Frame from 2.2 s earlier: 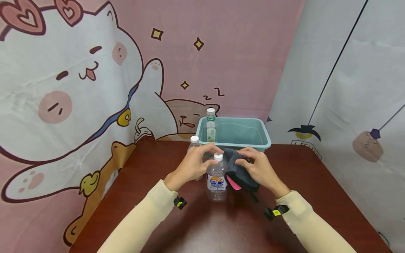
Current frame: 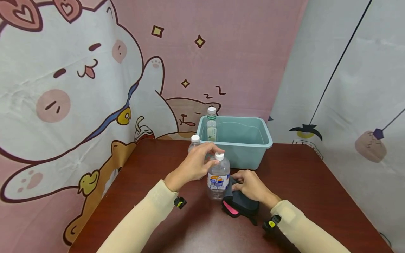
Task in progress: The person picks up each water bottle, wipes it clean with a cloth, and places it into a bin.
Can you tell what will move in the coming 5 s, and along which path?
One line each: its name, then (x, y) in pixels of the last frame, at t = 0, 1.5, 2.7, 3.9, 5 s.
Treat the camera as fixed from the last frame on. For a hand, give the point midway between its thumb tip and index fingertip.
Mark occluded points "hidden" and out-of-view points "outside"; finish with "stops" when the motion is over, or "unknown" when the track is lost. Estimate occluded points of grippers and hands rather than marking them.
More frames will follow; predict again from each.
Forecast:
dark gray and pink cloth: (239, 200) (234, 177) (240, 202) (233, 176) (238, 184)
right hand: (234, 183) (232, 161) (234, 185) (229, 158) (236, 171)

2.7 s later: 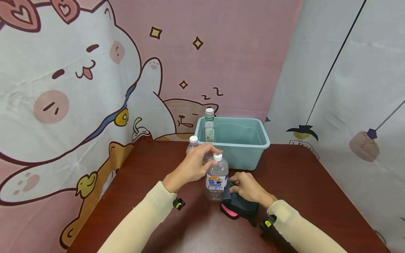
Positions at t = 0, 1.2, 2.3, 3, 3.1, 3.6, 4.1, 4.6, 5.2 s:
dark gray and pink cloth: (238, 202) (231, 176) (236, 185) (239, 204) (239, 204) (238, 200) (236, 185) (232, 176) (237, 175)
right hand: (232, 185) (228, 158) (234, 172) (232, 191) (232, 191) (233, 183) (234, 168) (227, 159) (236, 158)

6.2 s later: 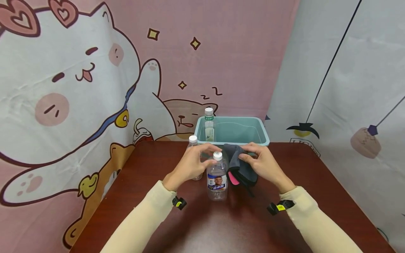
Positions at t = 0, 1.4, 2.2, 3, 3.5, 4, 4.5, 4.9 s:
dark gray and pink cloth: (240, 168) (237, 186) (240, 199) (239, 181) (235, 174) (238, 177) (237, 192) (241, 200)
right hand: (241, 153) (235, 173) (234, 185) (235, 167) (229, 158) (234, 163) (235, 177) (235, 184)

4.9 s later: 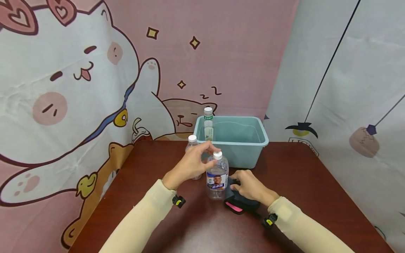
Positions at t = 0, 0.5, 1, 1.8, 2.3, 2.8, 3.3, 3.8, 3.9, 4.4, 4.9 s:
dark gray and pink cloth: (240, 199) (241, 198) (239, 183) (234, 176) (237, 178) (238, 190) (241, 201) (241, 200) (241, 197) (239, 180) (235, 174)
right hand: (234, 183) (233, 182) (235, 168) (229, 159) (233, 162) (235, 174) (233, 187) (233, 184) (234, 181) (235, 165) (228, 157)

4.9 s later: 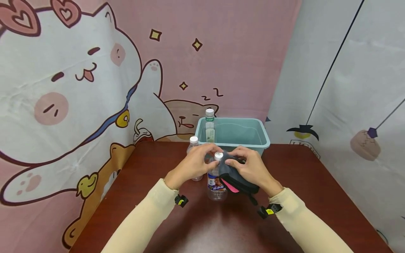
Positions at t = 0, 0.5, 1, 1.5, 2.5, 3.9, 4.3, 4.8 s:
wide clear water bottle with blue label: (216, 179) (217, 176) (219, 143) (221, 121) (212, 136) (208, 137) stops
dark gray and pink cloth: (236, 176) (239, 175) (255, 171) (256, 174) (260, 175) (258, 180) stops
left hand: (225, 158) (225, 156) (218, 120) (221, 98) (218, 123) (210, 131) (202, 144) (204, 147)
right hand: (229, 159) (236, 157) (255, 154) (257, 157) (260, 159) (258, 163) stops

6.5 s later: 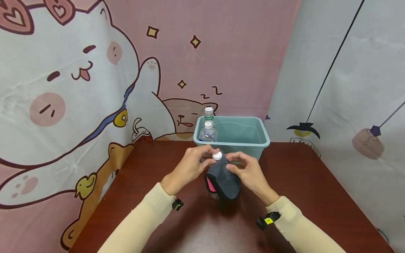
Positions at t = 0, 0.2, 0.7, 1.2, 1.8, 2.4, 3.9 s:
dark gray and pink cloth: (223, 178) (221, 177) (222, 183) (229, 199) (228, 200) (224, 181) (232, 196)
right hand: (230, 163) (229, 163) (229, 170) (231, 184) (230, 183) (228, 165) (229, 185)

